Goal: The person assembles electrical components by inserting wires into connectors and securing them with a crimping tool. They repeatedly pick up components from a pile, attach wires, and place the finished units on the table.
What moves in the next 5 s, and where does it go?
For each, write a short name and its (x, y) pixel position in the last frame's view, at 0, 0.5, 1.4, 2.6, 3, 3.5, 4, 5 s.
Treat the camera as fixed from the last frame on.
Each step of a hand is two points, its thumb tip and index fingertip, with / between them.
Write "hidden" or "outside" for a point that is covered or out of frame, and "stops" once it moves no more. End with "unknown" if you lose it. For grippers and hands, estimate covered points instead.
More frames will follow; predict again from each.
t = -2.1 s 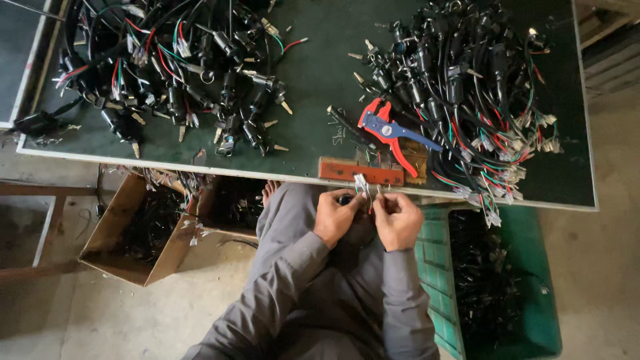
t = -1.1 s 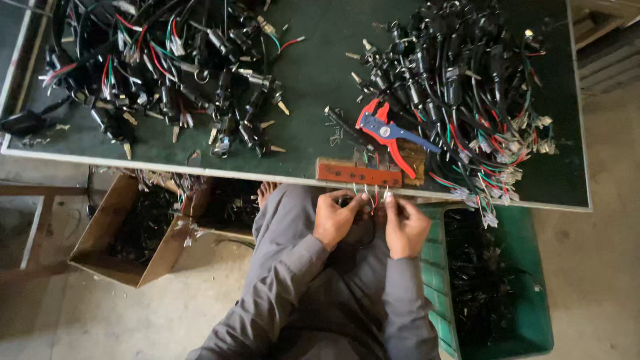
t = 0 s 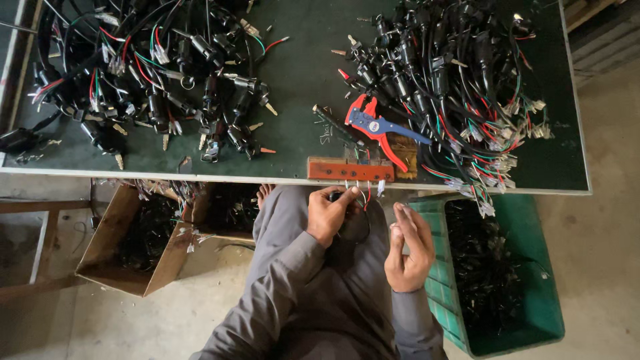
black ignition switch with wires: (336, 197) (334, 197) (364, 250) (347, 240) (351, 239) (357, 254) (364, 249) (374, 98)
black-headed keys on a ring: hidden hidden hidden (468, 240) (383, 246) (378, 258) hidden hidden
left hand: (355, 190)/(357, 196) (352, 188)/(350, 192) (368, 270)/(379, 241) (359, 254)/(367, 233) (357, 251)/(371, 227) (354, 264)/(369, 244) (375, 263)/(378, 236) (216, 87)/(207, 80)
right hand: (400, 225)/(398, 205) (366, 208)/(364, 203) (368, 196)/(358, 198) (477, 251)/(459, 246) (384, 249)/(391, 249) (370, 260)/(376, 259) (384, 246)/(365, 247) (363, 302)/(361, 299)

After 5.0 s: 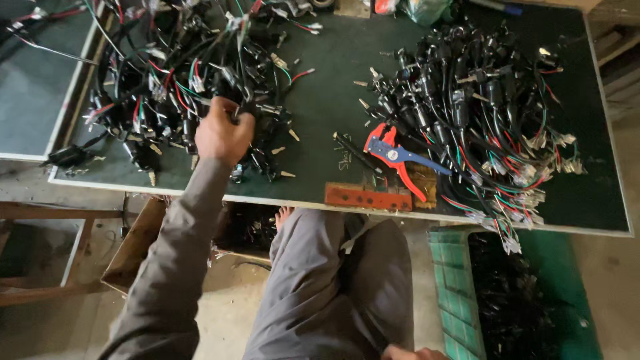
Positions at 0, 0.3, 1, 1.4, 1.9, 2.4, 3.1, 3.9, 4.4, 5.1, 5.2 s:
black ignition switch with wires: (390, 126) (394, 95) hidden hidden hidden hidden hidden hidden hidden hidden hidden
black ignition switch with wires: (238, 110) (324, 237) (347, 258) (330, 260) (334, 259) (338, 277) (348, 283) (344, 223) (346, 219) (349, 226) (349, 225)
left hand: (244, 113)/(236, 107) (325, 238)/(340, 223) (370, 266)/(368, 257) (350, 263)/(348, 261) (354, 264)/(354, 257) (360, 281)/(356, 269) (371, 289)/(372, 288) (365, 223)/(362, 223) (365, 218)/(363, 220) (368, 223)/(370, 229) (368, 222)/(370, 228)
right hand: (374, 331)/(372, 327) (381, 286)/(365, 272) (351, 292)/(350, 301) (385, 273)/(376, 264) (388, 270)/(391, 269) (376, 282)/(370, 273) (381, 303)/(380, 298) (377, 221)/(383, 225) (388, 223)/(383, 215) (392, 216)/(396, 210) (392, 216)/(396, 211)

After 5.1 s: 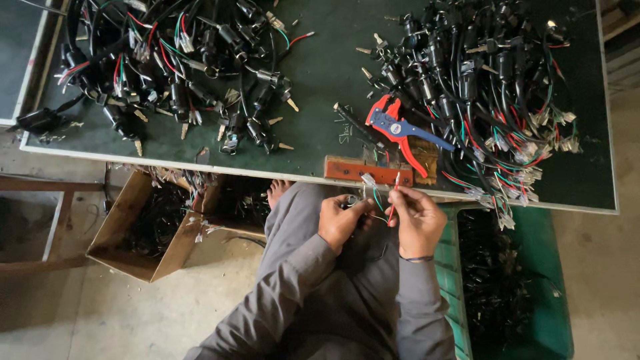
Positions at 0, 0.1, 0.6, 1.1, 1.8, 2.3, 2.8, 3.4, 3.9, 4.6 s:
black ignition switch with wires: (349, 203) (348, 202) (347, 197) (345, 197) (346, 195) (346, 197) (369, 256) (382, 257) (370, 278) (367, 244)
black-headed keys on a ring: hidden hidden hidden hidden hidden hidden hidden (397, 259) (388, 284) (408, 250)
left hand: (368, 201)/(369, 207) (368, 200)/(369, 206) (367, 194)/(368, 197) (366, 193)/(368, 195) (366, 192)/(367, 194) (367, 193)/(361, 192) (364, 270)/(378, 250) (368, 267)/(388, 253) (352, 291)/(375, 270) (372, 256)/(382, 230)
right hand: (394, 194)/(398, 188) (393, 194)/(398, 189) (393, 201)/(396, 201) (386, 192)/(393, 191) (402, 196)/(400, 194) (374, 201)/(372, 197) (403, 216)/(386, 222) (389, 268)/(388, 249) (386, 296)/(391, 282) (406, 249)/(409, 242)

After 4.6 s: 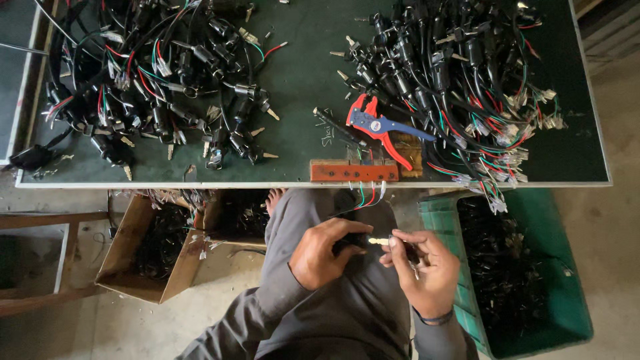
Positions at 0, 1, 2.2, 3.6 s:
black ignition switch with wires: (354, 241) (331, 241) hidden hidden
black ignition switch with wires: hidden hidden (344, 257) (336, 235)
left hand: (360, 252)/(367, 226) (360, 251)/(346, 222) (331, 263)/(347, 245) (359, 241)/(362, 232)
right hand: (395, 242)/(397, 236) (424, 237)/(416, 228) (434, 233)/(409, 213) (373, 244)/(374, 238)

